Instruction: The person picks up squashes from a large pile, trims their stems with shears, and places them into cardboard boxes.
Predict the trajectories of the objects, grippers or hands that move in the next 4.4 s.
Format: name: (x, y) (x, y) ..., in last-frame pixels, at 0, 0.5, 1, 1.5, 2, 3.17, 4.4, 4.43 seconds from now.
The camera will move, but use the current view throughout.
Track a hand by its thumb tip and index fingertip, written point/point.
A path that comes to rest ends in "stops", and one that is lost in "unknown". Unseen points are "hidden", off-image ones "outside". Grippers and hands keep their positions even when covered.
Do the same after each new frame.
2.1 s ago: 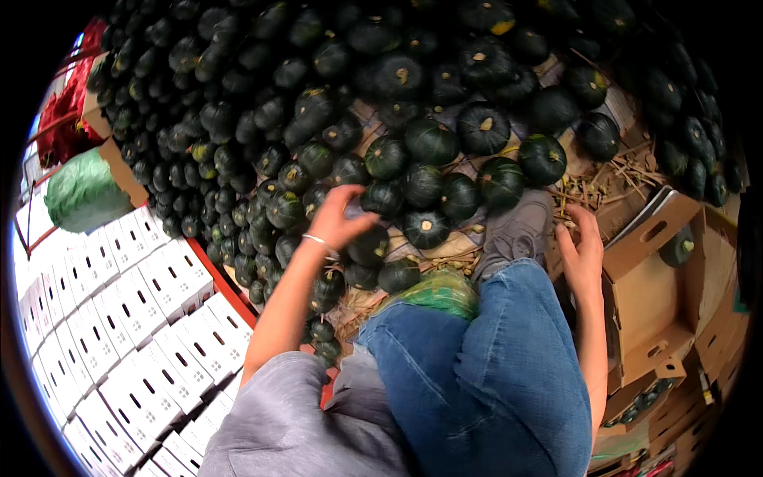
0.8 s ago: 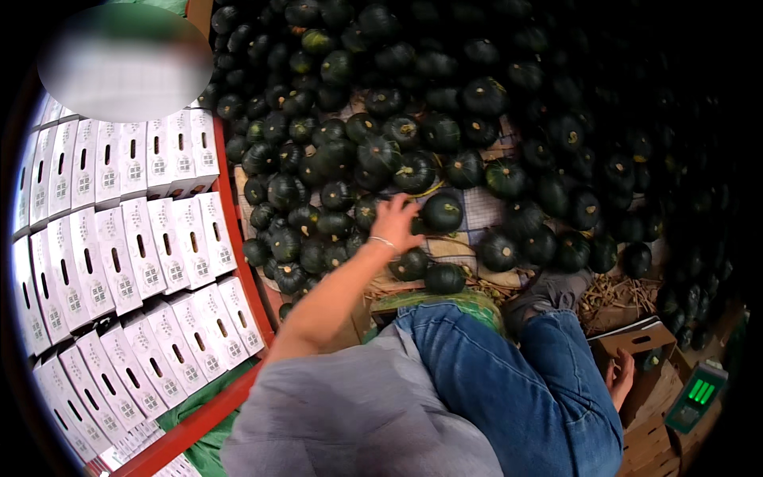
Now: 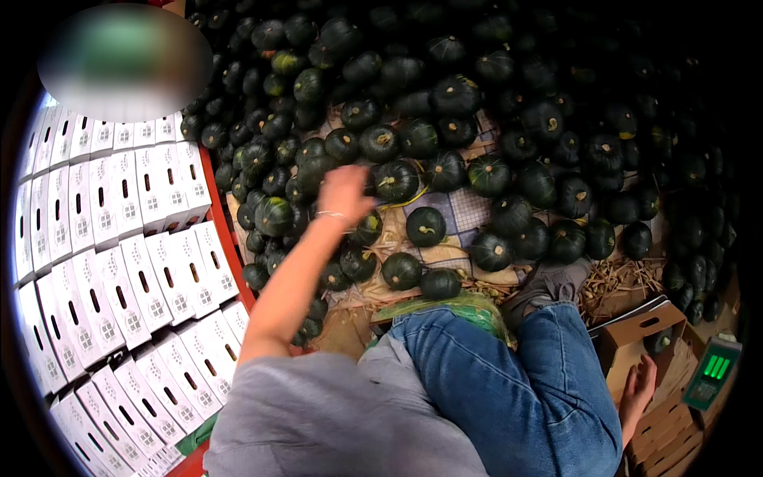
dark green squash: hidden hidden hidden hidden hidden (388, 86) (388, 90) (411, 109)
dark green squash: (440, 284) (440, 284) (440, 284) (440, 284) (333, 221) hidden hidden hidden
left hand: (368, 205)/(367, 172) (364, 235)/(367, 197) (383, 275)/(401, 251) (349, 251)/(349, 221) (343, 246)/(335, 226) (387, 129)/(384, 96) (374, 76)/(404, 78) (394, 90)/(425, 94)
right hand: (633, 370)/(642, 357) (638, 394)/(644, 382) (636, 406)/(644, 393) (636, 404)/(642, 393) (631, 407)/(636, 397) (635, 374)/(641, 358) (618, 362)/(634, 365) (615, 359)/(635, 363)

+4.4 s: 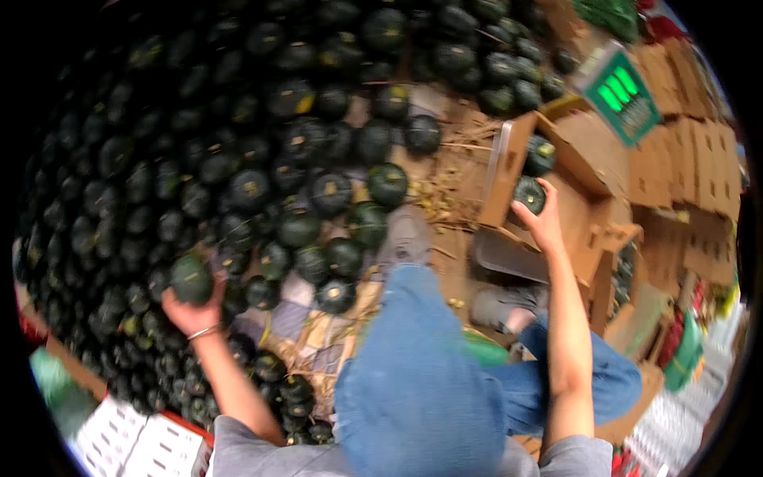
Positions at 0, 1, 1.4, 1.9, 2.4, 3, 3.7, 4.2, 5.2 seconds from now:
metal pruning shears: hidden hidden hidden hidden hidden hidden hidden (519, 339) (588, 241)
dark green squash: (191, 280) (555, 164) stops
dark green squash: hidden (367, 26) (450, 93) (545, 216) (542, 216) stops
green squash with orange patch: hidden hidden (343, 32) (335, 49) (380, 130) (491, 118) (585, 191) (578, 185) (579, 189)
dark green squash: hidden hidden hidden hidden (345, 40) (337, 43) (461, 114) (576, 231) (571, 228)
left hand: (171, 286)/(185, 261) (370, 52)/(367, 15) (430, 85)/(432, 72) (327, 70)/(335, 33) (334, 114)/(375, 111) (345, 62)/(324, 28) (437, 93)/(445, 103) (550, 240)/(572, 241) (573, 181)/(579, 176)
right hand: (516, 205)/(539, 178) (549, 177)/(557, 155) (477, 122)/(481, 103) (553, 220)/(553, 209) (422, 75)/(422, 37) (498, 142)/(473, 114) (582, 198)/(590, 181) (541, 341)/(547, 337) (583, 269)/(600, 240)

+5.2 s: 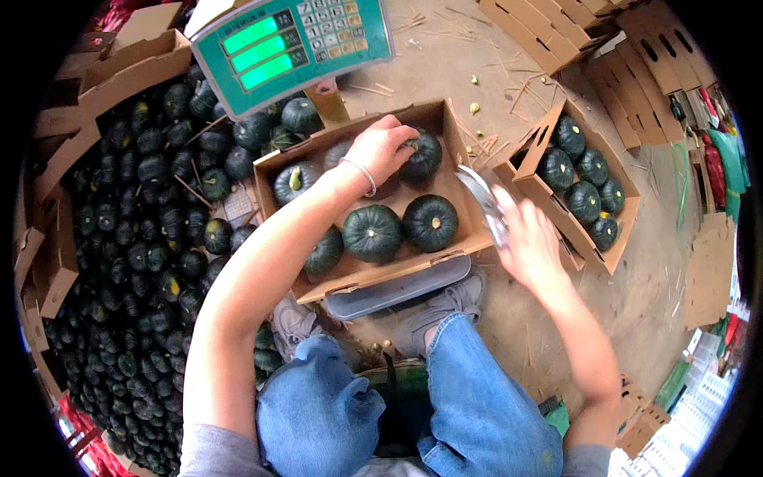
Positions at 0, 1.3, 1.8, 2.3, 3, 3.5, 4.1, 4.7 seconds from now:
metal pruning shears: (486, 203) (336, 197) (315, 189) (330, 203) (324, 256) (322, 254) (290, 288) (235, 309)
green squash with thick stem: (298, 184) (306, 181) (316, 177) (306, 182) (289, 190) stops
dark green squash: hidden hidden hidden hidden hidden (169, 312) (205, 313) (227, 304)
left hand: (409, 151)/(415, 137) (301, 174)/(297, 170) (308, 157)/(304, 155) (320, 149)/(320, 149) (183, 281)/(161, 279) (177, 321)/(165, 300) (182, 316)/(192, 287) (199, 309)/(222, 278)
right hand: (507, 239)/(500, 191) (377, 206)/(348, 177) (349, 198)/(337, 170) (366, 206)/(348, 171) (362, 270)/(334, 224) (361, 271)/(329, 227) (337, 299)/(290, 260) (279, 315)/(245, 289)

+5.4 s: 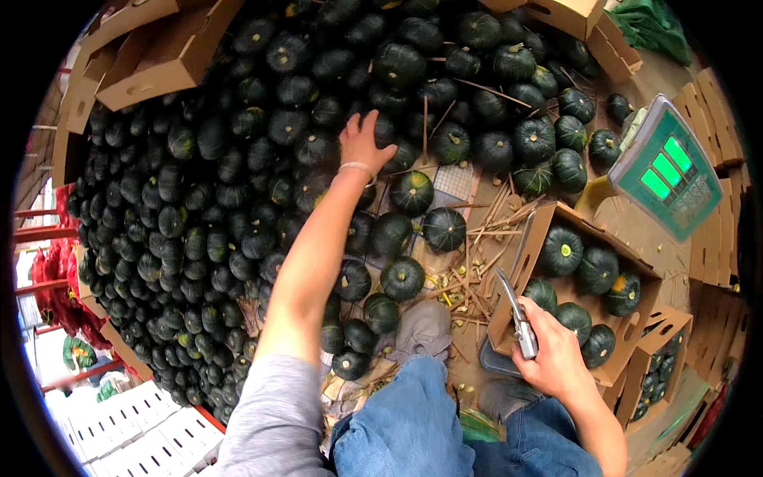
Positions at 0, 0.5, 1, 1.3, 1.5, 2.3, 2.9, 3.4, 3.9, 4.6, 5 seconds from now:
open cardboard box: (575, 296) (575, 296) (575, 296) (575, 296) (575, 296) (575, 296) (575, 296) (575, 296) (576, 306) (664, 366) (664, 366)
metal pruning shears: (519, 316) (502, 314) (475, 314) (457, 300) (505, 299) (551, 433) (551, 433) (551, 433) (551, 433) (551, 433) hidden
dark green squash: (538, 298) (538, 298) (538, 298) (538, 298) (538, 298) (538, 298) (519, 294) (511, 296) (501, 297) hidden hidden
dark green squash: (595, 270) (595, 270) (595, 270) (595, 270) (595, 270) (595, 270) (595, 270) (595, 270) (599, 285) hidden hidden
green squash with orange patch: (621, 293) (621, 293) (621, 293) (621, 293) (621, 293) (621, 293) (621, 293) (621, 293) (614, 300) (661, 392) (661, 392)
dark green striped squash: (376, 131) (415, 248) (436, 291) (428, 280) (418, 281) (425, 285) (627, 389) (592, 386) (589, 379) stops
left hand: (391, 151)/(373, 114) (375, 224)/(430, 219) (415, 249)/(456, 265) (395, 244)/(442, 254) (386, 265)/(425, 262) (415, 279)/(438, 259) (522, 324)/(552, 293) (419, 273)/(408, 241) (492, 304)/(496, 267) (608, 376)/(616, 353) (389, 107)/(401, 78)
right hand: (517, 348)/(523, 299) (521, 345)/(516, 295) (514, 320)/(489, 290) (490, 319)/(477, 284) (520, 330)/(522, 280) (580, 342)/(602, 321) (610, 397)/(640, 370) (598, 371)/(611, 369) (604, 342)/(597, 346) (640, 422)/(638, 419) (574, 374)/(602, 366)

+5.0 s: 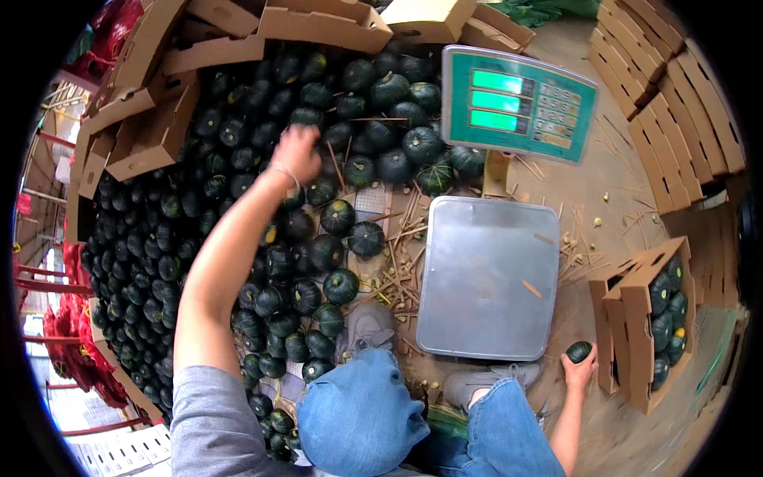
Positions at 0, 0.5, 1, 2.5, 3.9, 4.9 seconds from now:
open cardboard box: (324, 24) (303, 71) (285, 126) (502, 293) stops
dark green striped squash: (579, 353) (567, 371) (518, 282) hidden hidden hidden
dark green squash: hidden hidden hidden (401, 206) (448, 293) (448, 293)
dark green squash: hidden hidden hidden (351, 167) (466, 240) (466, 240)
dark green squash: hidden hidden hidden hidden (528, 269) (510, 255)
dark green squash: hidden hidden hidden hidden (430, 155) (373, 213)
dark green squash: hidden hidden hidden hidden (476, 164) (427, 172)
left hand: (310, 156)/(315, 132) (295, 25)/(296, 3) (255, 156)/(254, 144) (364, 170)/(343, 158) (457, 195)/(469, 181) (348, 209)/(379, 199)
right hand: (568, 358)/(597, 342) (555, 385)/(585, 358) (524, 345)/(557, 259) (397, 227)/(398, 190) (527, 260)/(550, 252) (412, 199)/(436, 148)

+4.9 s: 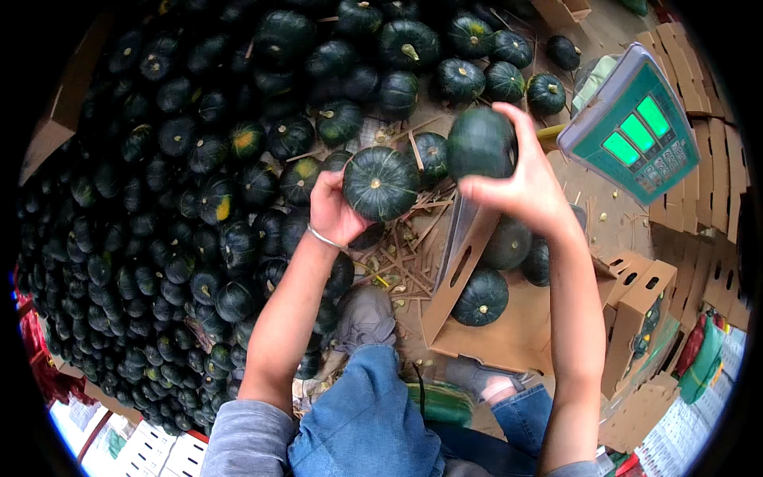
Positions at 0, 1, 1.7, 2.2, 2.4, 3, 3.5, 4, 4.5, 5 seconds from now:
metal pruning shears: hidden hidden hidden hidden hidden (512, 379) (506, 369) (572, 325) (572, 283) (496, 318)
dark green squash: (380, 184) (524, 315) (524, 315) (524, 315) (524, 315) (512, 305) (517, 315) stops
dark green squash: (480, 145) (469, 307) hidden hidden hidden hidden hidden hidden hidden hidden
dark green squash: hidden (401, 42) (436, 172) (588, 323) (585, 288) (569, 283) (569, 281) (571, 281) (575, 284) (574, 294)
dark green squash: hidden hidden (284, 36) (302, 33) (284, 70) (549, 334) stops
left hand: (337, 172)/(380, 154) (401, 80)/(411, 40) (439, 161)/(428, 125) (292, 53)/(291, 11) (289, 66)/(274, 57) (537, 326)/(547, 306) (549, 291)/(570, 285) (566, 271)/(570, 266) (579, 258)/(576, 249) (455, 283)/(464, 263)
right hand: (467, 191)/(499, 113) (449, 353)/(470, 261) (414, 208)/(463, 149) (588, 316)/(603, 288) (579, 293)/(604, 269) (515, 385)/(536, 382) (484, 382)/(502, 381) (566, 357)/(588, 327) (569, 314)/(583, 292) (515, 343)/(518, 315)

